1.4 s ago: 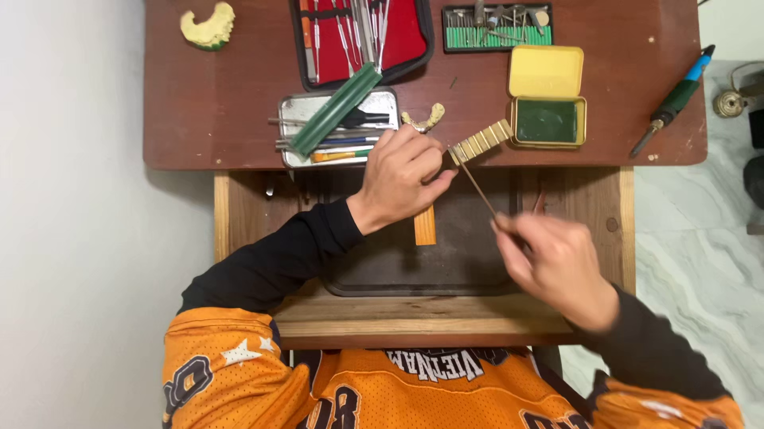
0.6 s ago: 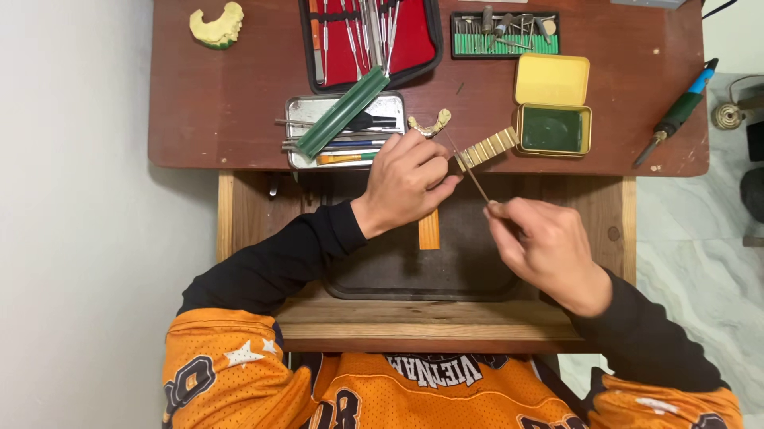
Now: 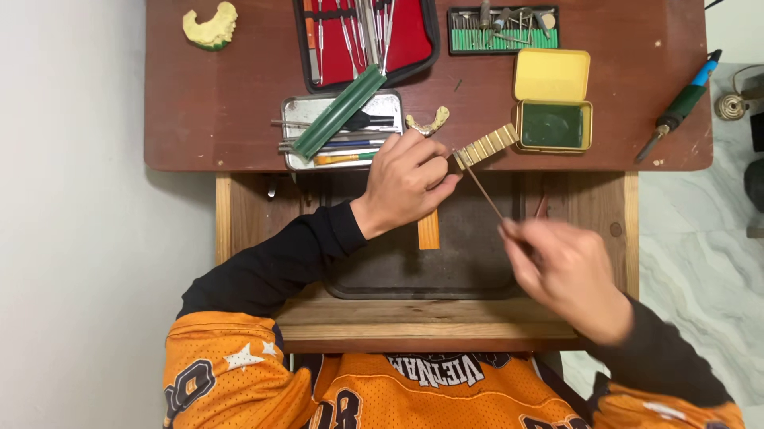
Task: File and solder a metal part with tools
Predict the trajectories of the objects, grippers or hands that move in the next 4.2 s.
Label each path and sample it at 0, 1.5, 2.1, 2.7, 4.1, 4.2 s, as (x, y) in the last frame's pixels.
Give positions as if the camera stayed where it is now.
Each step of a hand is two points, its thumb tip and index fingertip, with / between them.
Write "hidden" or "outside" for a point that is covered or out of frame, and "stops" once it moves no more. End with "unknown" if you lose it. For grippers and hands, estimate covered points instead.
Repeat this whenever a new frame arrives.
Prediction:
thin metal needle file: (482, 192) (474, 181) (486, 193) (493, 206) (605, 166) (595, 175)
gold segmented metal band piece: (485, 147) (486, 146) (487, 146) (486, 147) (517, 135) (514, 124)
left hand: (458, 172)/(432, 180) (456, 170)/(427, 185) (458, 171)/(431, 182) (458, 171)/(432, 182) (497, 132)/(478, 127) (499, 130)/(479, 123)
right hand: (504, 238)/(514, 244) (496, 224)/(500, 229) (509, 241)/(512, 237) (522, 262)/(528, 259) (609, 224)/(624, 226) (598, 224)/(611, 228)

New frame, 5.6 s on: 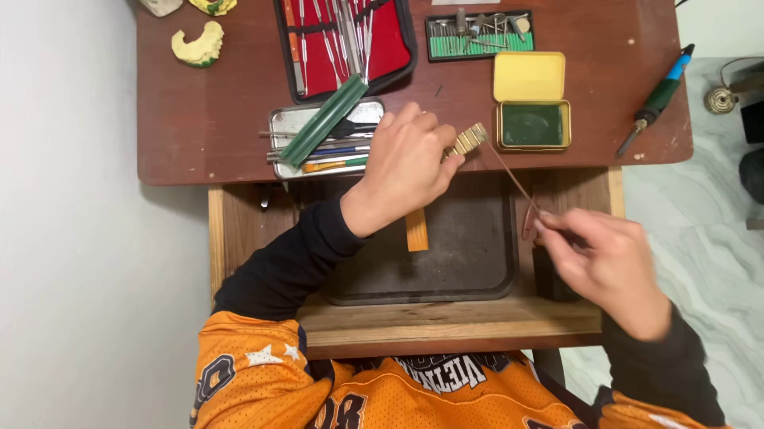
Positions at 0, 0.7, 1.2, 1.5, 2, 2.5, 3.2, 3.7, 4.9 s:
thin metal needle file: (512, 176) (514, 174) (501, 161) (496, 151) (514, 170) (513, 174) (518, 174) (501, 159) (511, 173)
right hand: (543, 227)/(549, 229) (552, 223)/(582, 243) (528, 207)/(533, 210) (524, 197)/(528, 200) (547, 219)/(552, 223) (548, 226)/(547, 223) (550, 222)/(555, 219) (527, 202)/(532, 203) (549, 225)/(552, 225)

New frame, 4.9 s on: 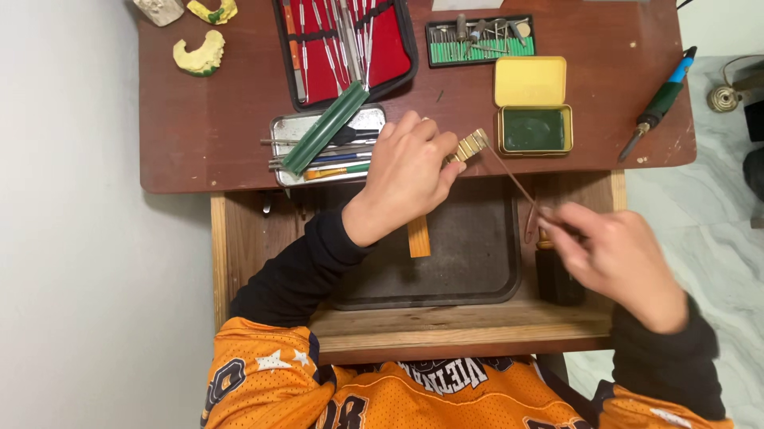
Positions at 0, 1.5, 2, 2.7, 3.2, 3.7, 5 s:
thin metal needle file: (512, 178) (502, 162) (508, 170) (514, 179) (515, 182) (502, 165) (513, 180)
right hand: (551, 230)/(554, 229) (533, 206)/(536, 202) (538, 217)/(540, 213) (548, 226)/(548, 221) (551, 234)/(555, 235) (533, 215)/(534, 211) (549, 235)/(558, 234)

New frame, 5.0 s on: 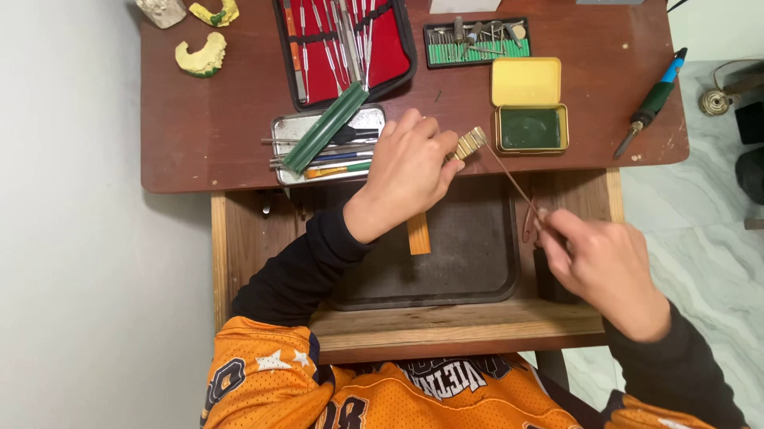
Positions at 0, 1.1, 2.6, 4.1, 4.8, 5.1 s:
thin metal needle file: (511, 179) (521, 170) (496, 174) (513, 145) (509, 173) (507, 174)
right hand: (547, 233)/(556, 232) (552, 212)/(553, 205) (528, 215)/(531, 211) (543, 191)/(545, 184) (545, 226)/(543, 215) (539, 221)/(540, 215)

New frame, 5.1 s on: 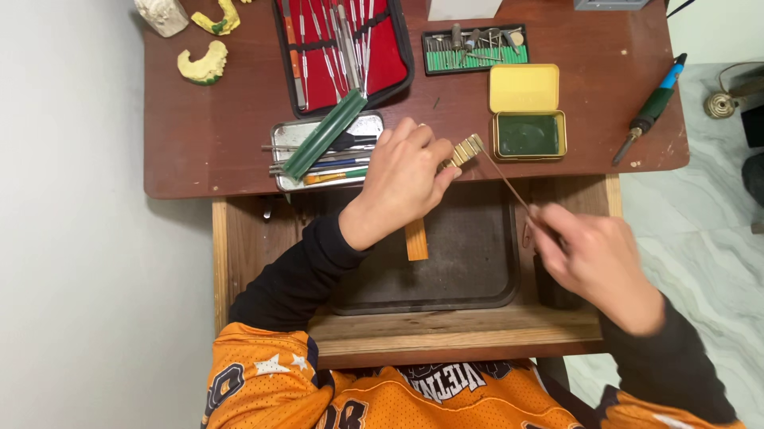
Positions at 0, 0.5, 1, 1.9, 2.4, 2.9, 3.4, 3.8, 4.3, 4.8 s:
thin metal needle file: (505, 180) (507, 184) (496, 172) (481, 144) (571, 181) (546, 191) (519, 203) (506, 212) (494, 203) (500, 195)
left hand: (456, 170)/(445, 159) (458, 171)/(442, 162) (454, 173)/(445, 163) (455, 173)/(445, 162) (470, 174)/(450, 149) (460, 175)/(466, 155) (467, 174)/(470, 153) (469, 175)/(473, 153) (470, 171)/(471, 149) (471, 171)/(470, 145)
right hand: (537, 227)/(538, 221) (541, 234)/(548, 235) (526, 215)/(520, 216) (512, 193)/(511, 189) (592, 235)/(596, 227) (568, 247)/(573, 238) (543, 255)/(540, 252) (525, 263)/(522, 260) (499, 260)/(504, 262) (511, 251)/(514, 249)

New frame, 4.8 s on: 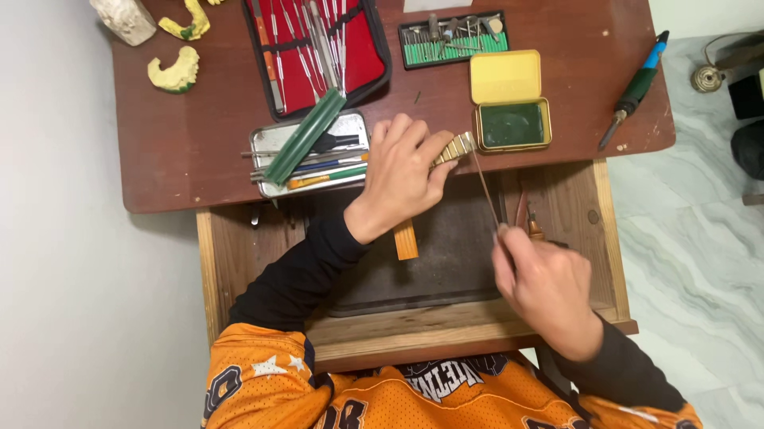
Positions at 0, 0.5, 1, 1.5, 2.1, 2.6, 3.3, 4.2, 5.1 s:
thin metal needle file: (486, 188) (486, 181) (484, 173) (531, 138) (499, 184) (479, 192) (473, 189) (484, 196) (472, 190)
gold segmented metal band piece: (454, 149) (455, 148) (454, 147) (457, 153) (439, 166) (443, 152) stops
left hand: (455, 166)/(451, 139) (455, 166)/(452, 140) (453, 165)/(450, 139) (449, 163)/(457, 141) (417, 195)/(477, 128) (440, 191)/(460, 113) (439, 190)/(463, 119) (434, 189)/(464, 122) (431, 189)/(464, 123)
right hand: (500, 246)/(503, 243) (499, 237)/(508, 238) (501, 228)/(511, 229) (558, 195)/(561, 191) (546, 224)/(546, 214) (525, 221)/(521, 210) (520, 217)/(514, 213) (542, 220)/(561, 238) (524, 218)/(540, 229)

